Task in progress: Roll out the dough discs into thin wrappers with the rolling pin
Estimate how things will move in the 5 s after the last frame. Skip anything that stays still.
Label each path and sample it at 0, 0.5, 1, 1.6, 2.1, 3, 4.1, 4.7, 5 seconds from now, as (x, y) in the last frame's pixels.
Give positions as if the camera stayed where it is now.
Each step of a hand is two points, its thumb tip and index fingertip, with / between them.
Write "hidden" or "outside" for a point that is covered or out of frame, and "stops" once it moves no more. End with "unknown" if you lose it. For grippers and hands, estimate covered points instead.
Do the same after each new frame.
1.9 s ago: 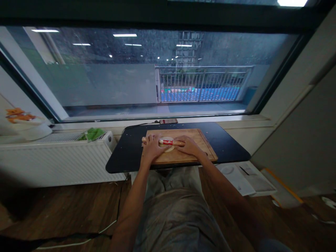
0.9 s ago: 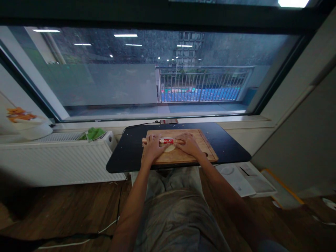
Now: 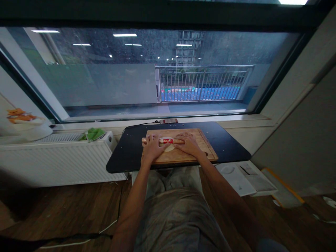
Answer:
right hand: (174, 144)/(173, 139) (176, 145)/(174, 139) (176, 146)/(173, 139) (176, 146)/(174, 139) (175, 146)/(174, 139) (177, 146)/(172, 147) (176, 145)/(172, 147) (175, 146)/(171, 148) (175, 147)/(169, 147)

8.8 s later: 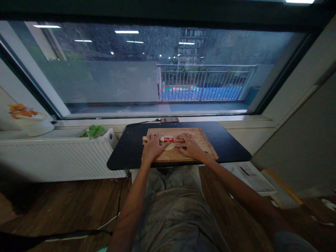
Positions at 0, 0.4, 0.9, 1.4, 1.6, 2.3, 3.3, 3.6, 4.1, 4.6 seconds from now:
wooden rolling pin with red label: (165, 139) (165, 139) (165, 139) (165, 139) (164, 139) (165, 141) (165, 146) (165, 145) stops
left hand: (169, 141)/(161, 135) (169, 142)/(161, 135) (169, 141)/(161, 136) (162, 137)/(162, 137) (157, 136)/(159, 138) (156, 137)/(156, 140) (155, 141)/(157, 144) (156, 140)/(158, 143) (158, 136)/(158, 136) (158, 138)/(158, 141)
right hand: (178, 147)/(172, 145) (178, 147)/(173, 148) (177, 147)/(172, 146) (178, 137)/(174, 128) (176, 133)/(175, 130) (175, 139)/(173, 136) (175, 143)/(178, 137) (175, 139)/(177, 135) (174, 135)/(174, 133) (175, 136)/(177, 134)

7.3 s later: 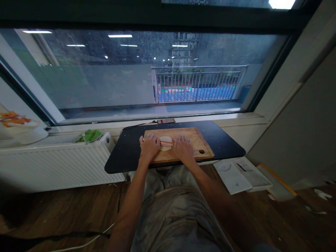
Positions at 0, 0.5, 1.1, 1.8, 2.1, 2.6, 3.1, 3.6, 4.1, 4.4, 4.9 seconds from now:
wooden rolling pin with red label: (164, 143) (163, 145) (163, 146) (168, 132) (169, 132) (169, 131) (169, 131) (168, 131) (166, 145) (165, 142) (165, 140)
flat pale dough disc: (165, 143) (165, 143) (165, 143) (165, 143) (166, 150) (166, 151) (165, 152) (165, 148) stops
left hand: (158, 138)/(159, 141) (156, 138)/(158, 140) (151, 136)/(154, 131) (168, 146)/(167, 136) (168, 143)/(163, 140) (172, 149)/(169, 142) (168, 143)/(162, 143) (158, 143)/(155, 149) (153, 136)/(154, 137) (155, 138)/(155, 133) (156, 135)/(156, 130)
right hand: (173, 138)/(178, 137) (172, 146)/(175, 139) (174, 150)/(173, 146) (178, 137)/(177, 134) (179, 137)/(178, 134) (180, 138)/(177, 134) (180, 138)/(178, 134) (180, 138)/(177, 134) (177, 147)/(175, 142) (176, 138)/(177, 141) (177, 134)/(176, 132)

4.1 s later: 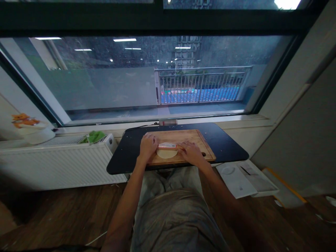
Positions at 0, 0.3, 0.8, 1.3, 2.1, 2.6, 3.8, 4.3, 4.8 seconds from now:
wooden rolling pin with red label: (167, 146) (167, 144) (167, 141) (168, 144) (167, 140) (167, 143) (168, 152) stops
left hand: (155, 137)/(156, 138) (156, 139)/(157, 134) (157, 136)/(157, 132) (158, 137)/(158, 135) (159, 136)/(157, 133) (157, 137)/(158, 137) (156, 148)/(156, 148) stops
right hand: (179, 149)/(176, 144) (178, 140)/(178, 143) (178, 135)/(177, 134) (179, 143)/(180, 142) (179, 134)/(179, 133) unknown

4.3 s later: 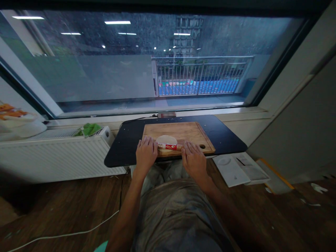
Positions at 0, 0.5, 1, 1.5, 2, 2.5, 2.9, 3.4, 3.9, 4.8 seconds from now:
left hand: (155, 142)/(154, 140) (155, 142)/(155, 140) (156, 142)/(155, 141) (157, 142)/(156, 143) (157, 144)/(157, 142) (159, 150)/(156, 144) (156, 144)/(156, 141) stops
right hand: (183, 149)/(182, 142) (181, 139)/(180, 136) (176, 132)/(176, 133) (179, 135)/(179, 136) (182, 140)/(181, 136) (178, 136)/(177, 136) (176, 134)/(176, 136) (182, 142)/(182, 137) (181, 137)/(180, 134) (180, 136)/(179, 137)

